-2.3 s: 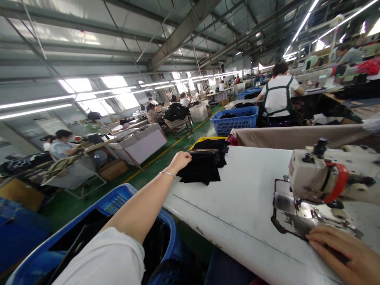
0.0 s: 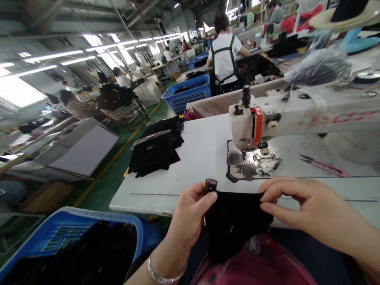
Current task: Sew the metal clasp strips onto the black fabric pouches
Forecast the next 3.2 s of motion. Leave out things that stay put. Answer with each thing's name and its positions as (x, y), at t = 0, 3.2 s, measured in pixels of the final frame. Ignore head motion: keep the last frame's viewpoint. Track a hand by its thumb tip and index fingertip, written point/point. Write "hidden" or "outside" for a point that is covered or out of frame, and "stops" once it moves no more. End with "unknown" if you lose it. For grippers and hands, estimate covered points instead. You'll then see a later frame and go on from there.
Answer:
black fabric pouch with clasp strip: (236, 222) (222, 177)
left hand: (220, 194)/(218, 188) (242, 147)/(241, 146)
right hand: (262, 204)/(266, 207) (246, 181)/(239, 168)

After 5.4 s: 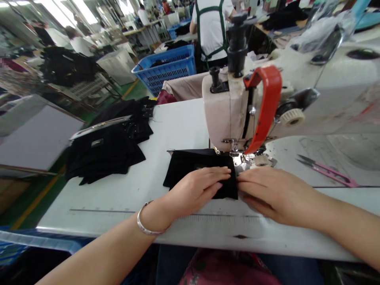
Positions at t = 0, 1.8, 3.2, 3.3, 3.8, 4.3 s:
black fabric pouch with clasp strip: (196, 168) (196, 169) (196, 161) stops
left hand: (220, 183)/(232, 175) (220, 188)/(236, 176) (230, 180)/(236, 177) (231, 181)/(237, 180) stops

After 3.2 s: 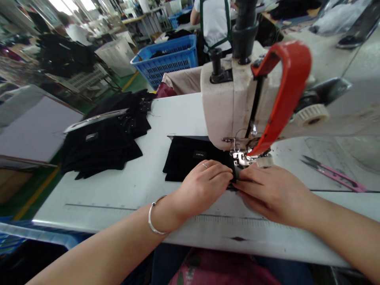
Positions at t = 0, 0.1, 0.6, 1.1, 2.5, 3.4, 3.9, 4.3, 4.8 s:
black fabric pouch with clasp strip: (195, 160) (195, 160) (197, 159) (197, 159) (196, 144) (194, 141) (213, 205) (214, 206) (212, 196)
left hand: (230, 181)/(236, 178) (231, 182)/(237, 181) (231, 183)/(237, 183) (229, 181)/(236, 181) (227, 167)/(232, 169) (223, 157)/(230, 160) (223, 171)/(232, 164) (219, 175)/(232, 165) (231, 253)/(239, 253)
right hand: (243, 194)/(233, 188) (243, 193)/(234, 188) (250, 195)/(244, 194) (247, 192)/(239, 189) (243, 177)/(236, 170) (241, 176)/(234, 168) (246, 182)/(233, 171) (246, 183)/(233, 177) (252, 255)/(243, 250)

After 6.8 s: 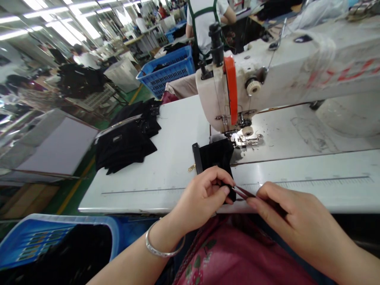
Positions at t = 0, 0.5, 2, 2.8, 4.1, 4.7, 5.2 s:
black fabric pouch with clasp strip: (214, 160) (215, 160) (217, 171) (216, 171) (211, 149) (207, 135) (202, 124)
pink thread snips: (258, 199) (254, 201) (322, 151) stops
left hand: (231, 189)/(232, 188) (229, 191)/(236, 191) (233, 208)/(245, 206) (236, 222)/(243, 211) (227, 181)/(234, 181) (226, 157)/(231, 156) (225, 142)/(226, 144)
right hand: (251, 201)/(264, 212) (253, 202)/(263, 212) (251, 214)/(243, 212) (252, 215)/(243, 209) (242, 186)/(234, 185) (235, 162)/(231, 158) (236, 153)/(231, 147)

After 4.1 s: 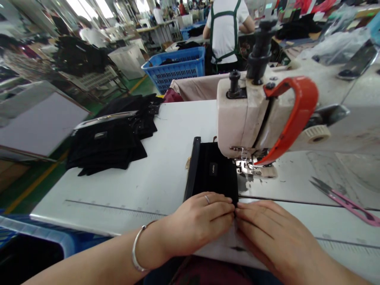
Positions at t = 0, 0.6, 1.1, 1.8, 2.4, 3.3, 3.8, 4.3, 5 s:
black fabric pouch with clasp strip: (214, 172) (211, 153) (207, 138) (206, 138) (202, 180) (207, 181) (207, 183) (204, 174) (201, 152)
left hand: (230, 225)/(237, 222) (230, 187)/(235, 184) (230, 165)/(231, 167) (229, 164)/(231, 165) (226, 173)/(234, 172) (237, 192)/(238, 177) (237, 209)/(241, 197) (233, 201)/(241, 187) (229, 180)/(233, 170)
right hand: (247, 231)/(235, 226) (241, 195)/(236, 188) (241, 182)/(236, 173) (241, 182)/(236, 173) (243, 187)/(235, 179) (254, 190)/(237, 182) (253, 192)/(241, 191) (251, 191)/(238, 184) (257, 173)/(255, 170)

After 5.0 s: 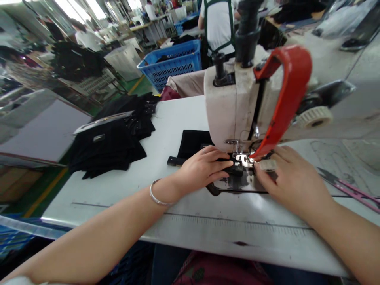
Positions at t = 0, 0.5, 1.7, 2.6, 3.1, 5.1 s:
left hand: (229, 176)/(233, 165) (233, 172)/(235, 168) (232, 174)/(237, 177) (232, 163)/(235, 166) (231, 163)/(235, 165) (105, 150)/(103, 144)
right hand: (257, 167)/(255, 164) (245, 173)/(237, 167) (244, 174)/(241, 176) (247, 166)/(241, 166) (247, 165)/(241, 165) unknown

